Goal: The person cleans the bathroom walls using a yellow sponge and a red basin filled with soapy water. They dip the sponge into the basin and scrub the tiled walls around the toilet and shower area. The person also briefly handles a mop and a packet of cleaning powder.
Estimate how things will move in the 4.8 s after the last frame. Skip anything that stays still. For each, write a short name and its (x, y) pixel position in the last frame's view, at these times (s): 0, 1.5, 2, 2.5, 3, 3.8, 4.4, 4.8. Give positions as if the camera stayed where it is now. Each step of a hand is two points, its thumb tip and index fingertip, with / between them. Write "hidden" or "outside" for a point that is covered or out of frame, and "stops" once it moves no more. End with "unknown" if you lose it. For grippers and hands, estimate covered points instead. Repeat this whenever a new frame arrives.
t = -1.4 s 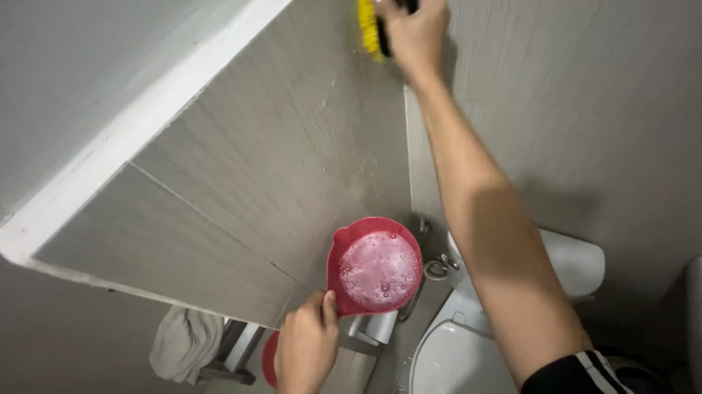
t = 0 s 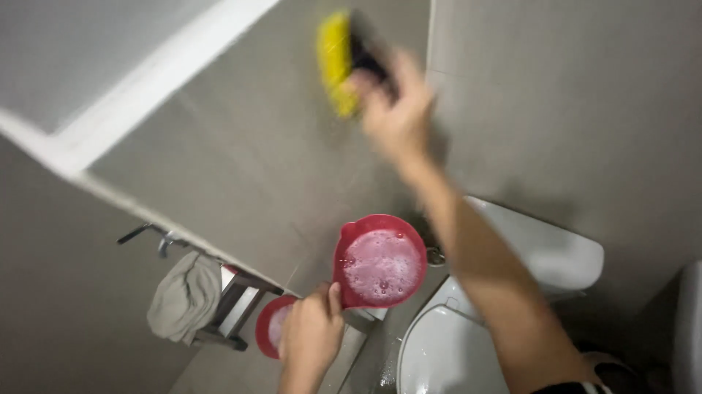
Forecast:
yellow scrub brush with black handle: (349, 61) (371, 72) (249, 185) (302, 54) (390, 102) (402, 112) (404, 144) (339, 243)
red water dipper with handle: (380, 260) (376, 258) (370, 281) (375, 266) (375, 258) (373, 281) (377, 293) (379, 305)
left hand: (335, 286)/(332, 297) (328, 286)/(324, 296) (333, 291)/(331, 300) (331, 294)/(330, 305) (332, 287)/(331, 298) (336, 311)/(332, 323) (338, 321)/(336, 329) (343, 321)/(340, 328)
right hand: (354, 80)/(369, 57) (365, 70)/(382, 55) (260, 203)/(269, 157) (301, 64)/(317, 34) (383, 113)/(397, 108) (396, 116)/(406, 115) (402, 150)/(414, 148) (346, 247)/(354, 222)

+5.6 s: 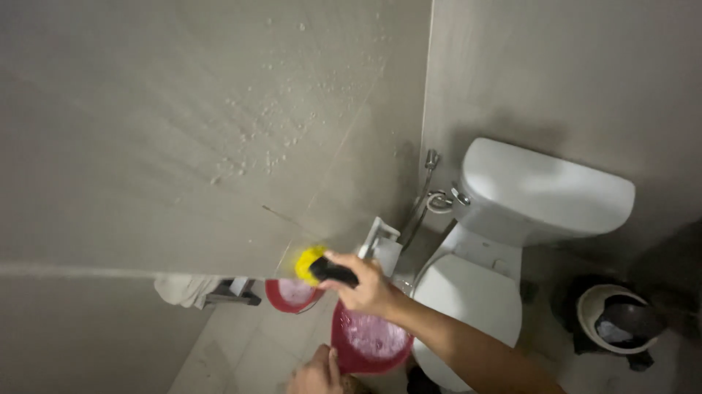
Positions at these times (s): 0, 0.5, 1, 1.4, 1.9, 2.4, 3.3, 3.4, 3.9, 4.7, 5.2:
yellow scrub brush with black handle: (321, 268) (387, 176) (334, 235) (357, 253) (262, 202) (362, 237) (385, 303) (378, 311) (373, 326) (305, 262) (279, 227)
red water dipper with handle: (372, 334) (364, 334) (359, 346) (362, 334) (352, 319) (350, 330) (392, 319) (395, 315) (392, 313) (284, 353) (259, 361)
left hand: (334, 352)/(330, 354) (331, 366)/(330, 372) (326, 375)/(329, 376) (331, 367)/(327, 369) (318, 352)/(316, 361) (318, 364)/(317, 372) (358, 342)/(353, 346) (359, 341)/(353, 344) (352, 342)/(350, 345) (236, 391)/outside outside
right hand: (330, 273)/(340, 245) (388, 178)/(398, 180) (330, 250)/(343, 216) (351, 267)/(359, 241) (276, 248)/(290, 186) (364, 247)/(369, 226) (384, 326)/(382, 302) (388, 325)/(385, 301) (372, 337)/(379, 306) (302, 274)/(320, 246) (279, 242)/(301, 206)

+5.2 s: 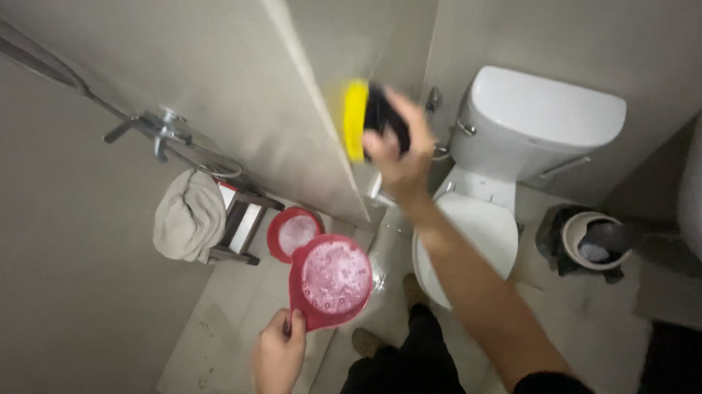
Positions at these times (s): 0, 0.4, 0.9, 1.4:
yellow scrub brush with black handle: (371, 121) (383, 174) (356, 156) (361, 200)
left hand: (298, 311)/(294, 325) (309, 321)/(304, 333) (311, 318)/(311, 332) (315, 317)/(316, 329)
right hand: (370, 138)/(393, 97) (379, 181)/(395, 158) (355, 165)/(370, 146) (359, 204)/(367, 192)

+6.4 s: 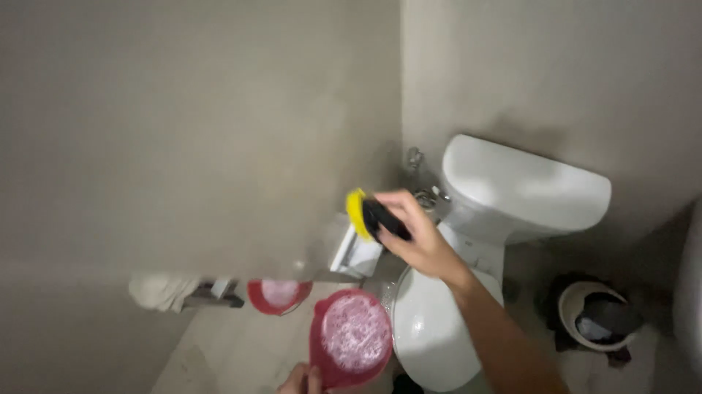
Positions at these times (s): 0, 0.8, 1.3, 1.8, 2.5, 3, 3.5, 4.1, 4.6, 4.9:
yellow scrub brush with black handle: (373, 217) outside outside outside (268, 380) (190, 345) (162, 253) (135, 201) (259, 237) (140, 121)
red water dipper with handle: (351, 337) outside outside outside (270, 389) (222, 363) (221, 333) (224, 303) stops
left hand: (314, 365)/(311, 373) outside outside outside outside outside/(195, 390) (186, 356)/(188, 345) (190, 323)/(192, 312) (195, 315)/(195, 304) (194, 315)/(196, 303)
right hand: (379, 234)/(377, 199) outside/(292, 378) outside/(292, 392) outside/(286, 388) outside/(267, 370) (193, 367)/(193, 329) (184, 257)/(127, 246) (165, 228)/(109, 199) (263, 241)/(247, 227) (167, 149)/(120, 127)

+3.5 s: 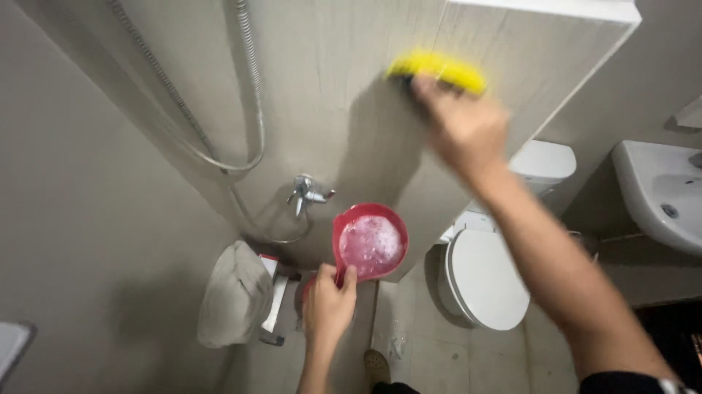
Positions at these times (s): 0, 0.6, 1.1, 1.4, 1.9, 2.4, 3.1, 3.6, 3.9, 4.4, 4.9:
yellow scrub brush with black handle: (435, 79) (403, 60) (362, 169) (361, 34) (353, 156) (310, 29) (357, 133) (375, 175) (379, 177) (383, 179) (439, 58)
red water dipper with handle: (370, 241) (337, 244) (337, 244) (341, 240) (342, 242) (343, 246) (346, 242) (344, 245) (350, 234) (348, 239) (348, 227)
left hand: (352, 267)/(336, 272) (317, 269)/(306, 269) (317, 262)/(305, 262) (319, 259)/(307, 259) (314, 262)/(307, 259) (314, 265)/(307, 260) (320, 263)/(311, 259) (320, 266)/(311, 260) (322, 257)/(313, 256) (322, 261)/(313, 259) (324, 248)/(314, 251)
right hand: (430, 93)/(420, 75) (407, 84)/(384, 64) (364, 172)/(350, 164) (365, 58)/(342, 42) (355, 169)/(333, 154) (339, 75)/(322, 60) (422, 62)/(418, 47) (382, 188)/(361, 173) (428, 49)/(419, 42) (391, 188)/(373, 176) (427, 92)/(425, 76)

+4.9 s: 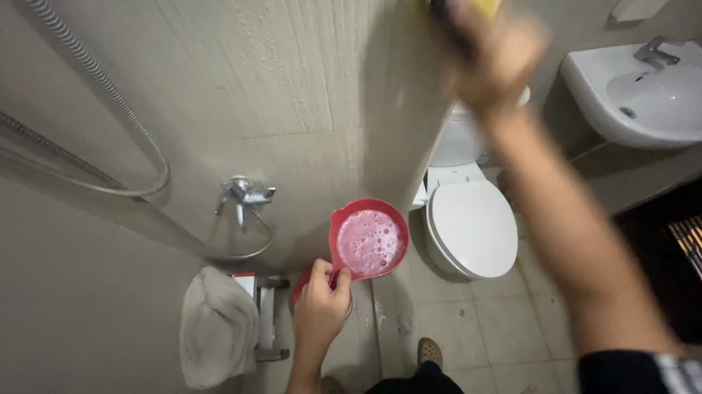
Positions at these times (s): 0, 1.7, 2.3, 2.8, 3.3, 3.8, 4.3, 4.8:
yellow scrub brush with black handle: (461, 15) hidden (407, 196) (375, 45) (360, 145) (315, 126) (297, 116) outside
red water dipper with handle: (369, 239) (367, 236) (366, 247) (361, 243) (346, 264) (342, 257) (333, 261) (330, 259)
left hand: (347, 269)/(334, 272) (347, 267)/(335, 265) (345, 281)/(329, 272) (340, 278)/(328, 276) (333, 299)/(317, 289) (328, 295)/(311, 290) (311, 295)/(298, 291) (310, 293)/(297, 291)

